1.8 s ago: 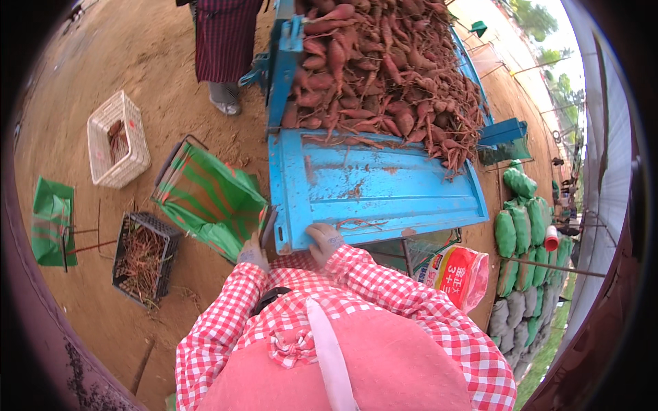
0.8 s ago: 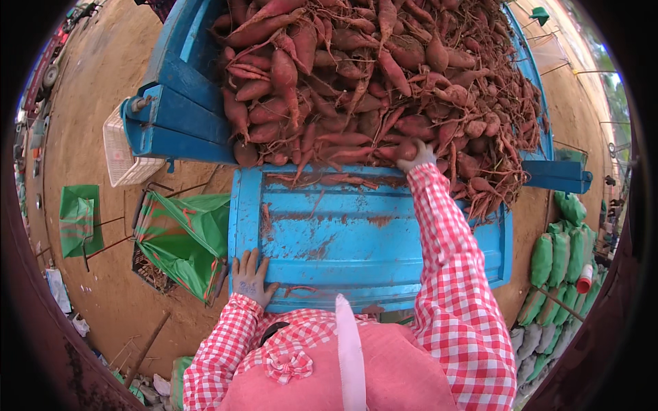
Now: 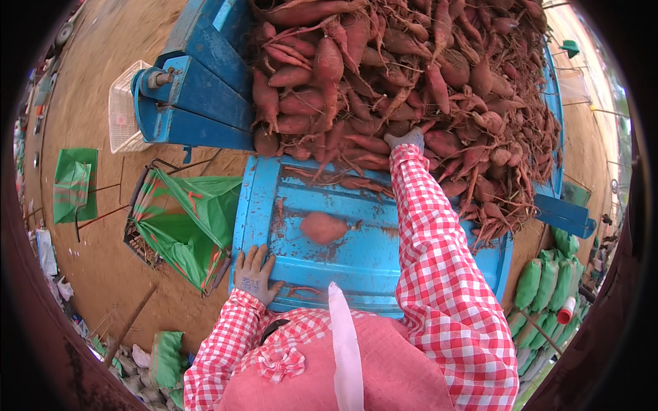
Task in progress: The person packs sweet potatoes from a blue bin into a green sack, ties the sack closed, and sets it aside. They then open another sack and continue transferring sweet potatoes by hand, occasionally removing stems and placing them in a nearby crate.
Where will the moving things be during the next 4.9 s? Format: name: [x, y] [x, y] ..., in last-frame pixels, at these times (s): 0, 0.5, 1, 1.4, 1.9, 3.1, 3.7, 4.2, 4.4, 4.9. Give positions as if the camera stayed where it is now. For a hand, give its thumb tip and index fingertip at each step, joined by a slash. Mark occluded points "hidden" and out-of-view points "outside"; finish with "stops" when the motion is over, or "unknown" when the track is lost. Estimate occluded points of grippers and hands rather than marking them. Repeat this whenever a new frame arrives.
round sweet potato: [323, 227] [323, 227] [292, 177] [292, 178] [288, 247] [209, 249] hidden hidden hidden hidden
large reddish sweet potato: [442, 143] [442, 143] [442, 143] [442, 143] hidden [237, 235] hidden hidden hidden hidden
plump tapered sweet potato: hidden [352, 211] [355, 211] [355, 211] [355, 211] [355, 211] [353, 203] [276, 237] [221, 249] hidden
left hand: [281, 281]/[273, 254] [292, 275]/[288, 242] [300, 201]/[288, 164] [299, 190]/[288, 162] [283, 244]/[283, 228] [226, 255]/[218, 243] [233, 248]/[230, 234] [253, 254]/[259, 232] [205, 234]/[226, 225] [247, 241]/[245, 226]
right hand: [389, 136]/[415, 128] [378, 205]/[378, 195] [427, 141]/[431, 130] [430, 181]/[434, 173] [435, 133]/[434, 120] [240, 279]/[235, 238] [359, 207]/[355, 181] [279, 241]/[286, 220] [282, 242]/[284, 218] [406, 223]/[409, 216]

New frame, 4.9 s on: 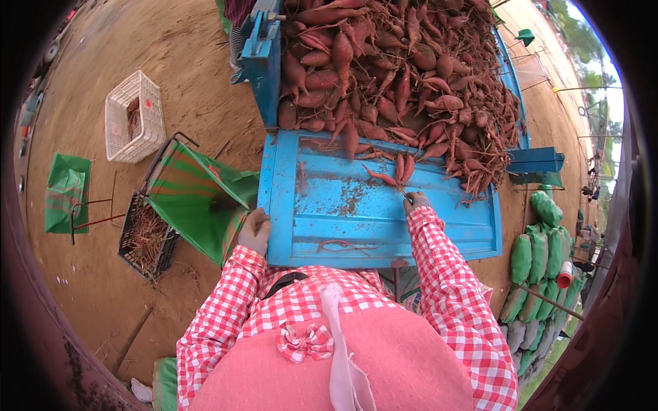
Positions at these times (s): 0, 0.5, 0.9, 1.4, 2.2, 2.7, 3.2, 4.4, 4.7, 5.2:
oval pointed sweet potato: [388, 110] [361, 142] [335, 174] [299, 218] [260, 200] hidden hidden hidden hidden hidden
oblong sweet potato: [372, 130] [372, 130] [372, 130] [372, 130] [287, 210] [202, 200] hidden hidden hidden hidden
long thick sweet potato: [445, 103] [445, 103] [445, 103] [445, 103] [445, 103] [445, 103] [447, 108] [349, 168] [323, 175] [211, 196]
left hand: [266, 222]/[261, 212] [288, 232]/[281, 209] [304, 205]/[298, 188] [298, 185]/[305, 184] [253, 190]/[281, 187] [202, 217]/[198, 219] [245, 193]/[231, 184] [324, 168]/[327, 173] [317, 172]/[306, 169] [199, 191]/[195, 196]
right hand: [405, 198]/[406, 193] [379, 115]/[380, 100] [388, 131]/[390, 117] [369, 151]/[377, 134] [306, 191]/[307, 176] [390, 136]/[395, 135] [431, 112]/[428, 116] [362, 188]/[370, 164] [343, 193]/[343, 175] [370, 105]/[381, 88]

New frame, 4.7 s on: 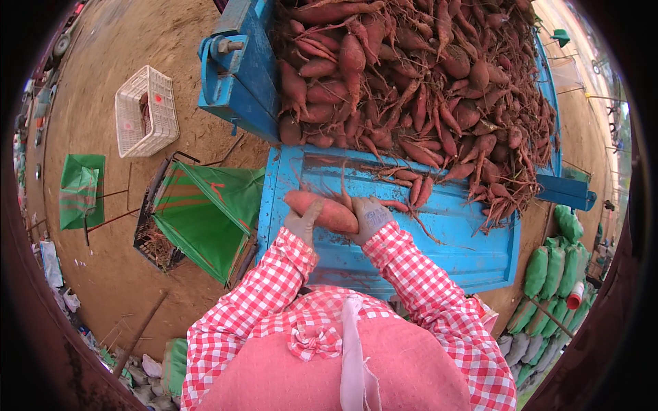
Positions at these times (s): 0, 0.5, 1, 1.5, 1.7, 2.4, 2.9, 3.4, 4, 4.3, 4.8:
long thick sweet potato: [322, 212] [207, 226] hidden hidden hidden hidden hidden hidden hidden hidden hidden
sweet potato with a long narrow tail: [352, 59] [352, 59] [325, 143] [306, 204] [310, 230] hidden hidden hidden hidden hidden hidden
short pointed sweet potato: hidden hidden hidden [309, 116] [309, 116] [313, 124] [312, 211] [297, 221] [300, 209] [307, 212] [331, 233]
small tapered sweet potato: hidden hidden hidden [297, 91] [297, 91] [297, 91] [297, 91] [297, 91] [361, 178] [350, 182] [360, 233]
large oval sweet potato: hidden hidden hidden [331, 92] [331, 92] [331, 92] [339, 110] [328, 110] [317, 110] stops
left hand: [319, 203]/[310, 193] [198, 217]/[196, 215] [287, 185]/[287, 172] [323, 215]/[317, 199] [322, 231]/[319, 217] [289, 207]/[282, 186] [310, 199]/[312, 194] [290, 201]/[304, 199] [283, 200]/[297, 189] [298, 207]/[303, 195] [326, 221]/[336, 218]
right hand: [347, 224]/[349, 203] [387, 123]/[401, 100] [327, 179]/[331, 162] [311, 185]/[310, 172] [363, 161]/[359, 158] [319, 123]/[320, 122] [341, 118]/[360, 94] [337, 124]/[325, 105] [365, 187]/[363, 159] [355, 192]/[359, 158] [355, 251]/[363, 216]

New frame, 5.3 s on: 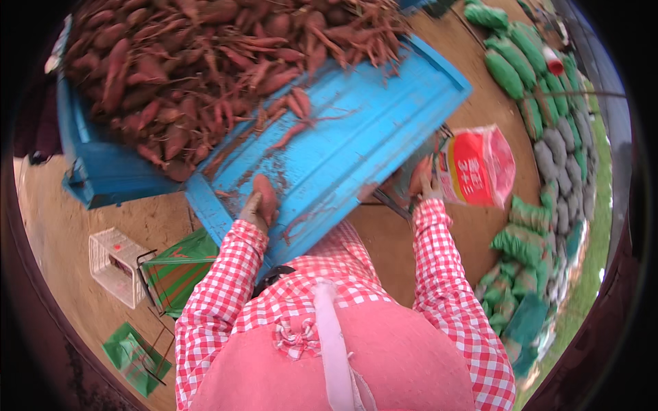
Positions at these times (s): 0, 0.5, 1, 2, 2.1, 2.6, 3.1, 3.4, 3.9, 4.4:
short pointed sweet potato: [264, 198] [264, 195] [268, 192] [271, 193] [271, 193] [260, 194] [261, 197] [275, 192] [253, 198] [247, 214]
large oval sweet potato: [178, 141] [178, 141] [193, 133] [227, 116] [227, 113] [254, 135] [222, 287] hidden hidden hidden
small red sweet potato: [150, 115] [150, 115] [150, 115] hidden hidden hidden hidden hidden hidden [190, 109]
left hand: [257, 192]/[261, 187] [274, 212]/[257, 191] [278, 215]/[268, 198] [273, 214]/[264, 197] [273, 214]/[264, 198] [250, 208]/[249, 196] [209, 297]/[216, 279] [218, 270]/[219, 264] [255, 215]/[243, 208] [252, 213]/[239, 204]
right hand: [421, 173]/[429, 169] [284, 148]/[279, 137] [182, 142]/[204, 142] [254, 133]/[234, 128] [251, 136]/[231, 119] [253, 130]/[252, 132] [254, 194]/[243, 182] [290, 203]/[262, 187] [257, 211]/[243, 195] [196, 122]/[188, 97]

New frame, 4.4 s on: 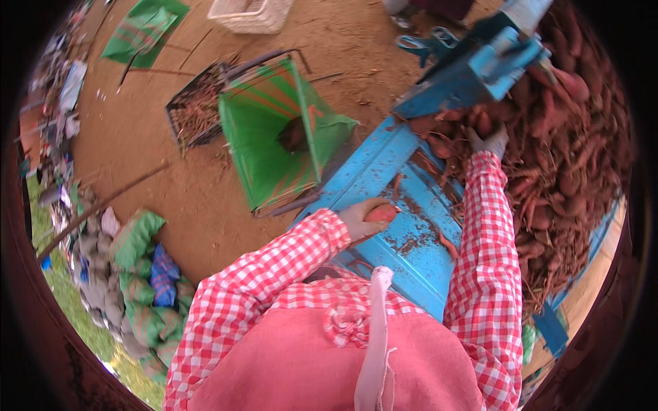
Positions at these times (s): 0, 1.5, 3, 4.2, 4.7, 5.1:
small red sweet potato: [483, 123] [404, 219] hidden hidden hidden hidden
slender red sweet potato: hidden hidden hidden [380, 211] [393, 216] [403, 224]
left hand: [384, 226]/[388, 200] [386, 194]/[396, 194] [387, 214]/[387, 202] [398, 189]/[396, 189] [409, 192]/[407, 186] [411, 206]/[417, 204]
right hand: [469, 129]/[496, 121] [382, 233]/[402, 202] [416, 327]/[423, 334] [455, 158]/[474, 157] [451, 215]/[457, 198] [450, 172]/[464, 162]

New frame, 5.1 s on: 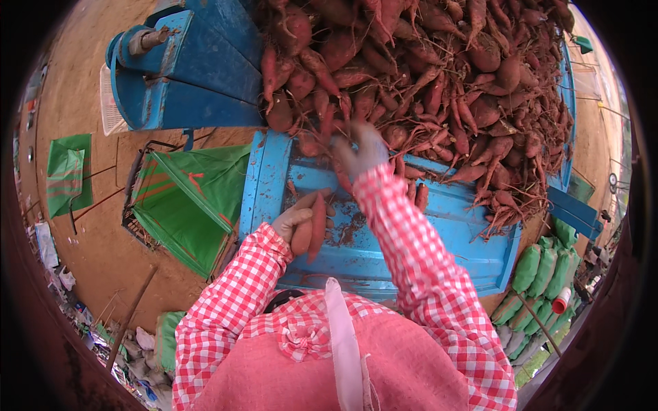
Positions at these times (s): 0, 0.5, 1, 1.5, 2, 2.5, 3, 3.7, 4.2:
slender red sweet potato: [318, 224] [310, 204] [411, 316] hidden hidden hidden hidden hidden hidden
small brownish sweet potato: [301, 235] [305, 219] [421, 322] hidden hidden hidden hidden hidden hidden
small narrow sweet potato: [422, 197] [422, 197] [422, 197] [422, 197] [364, 210] [350, 120] [299, 169] [278, 218] [274, 235]
long slim sweet potato: hidden hidden hidden hidden [320, 71] [320, 71] [324, 91] [330, 119] [281, 219]
left hand: [309, 206]/[326, 194] [297, 198]/[308, 185] [381, 287]/[384, 270] [336, 228]/[340, 220] [358, 235]/[350, 193] [344, 228]/[343, 213] [305, 174]/[297, 156] [269, 198]/[280, 169] [265, 213]/[282, 188]
right hand: [336, 144]/[348, 122] [304, 233]/[322, 186] [415, 332]/[430, 297] [420, 255]/[436, 245] [364, 214]/[368, 191] [337, 135]/[355, 121] [300, 196]/[305, 162] [333, 139]/[338, 118] [316, 130]/[306, 119]

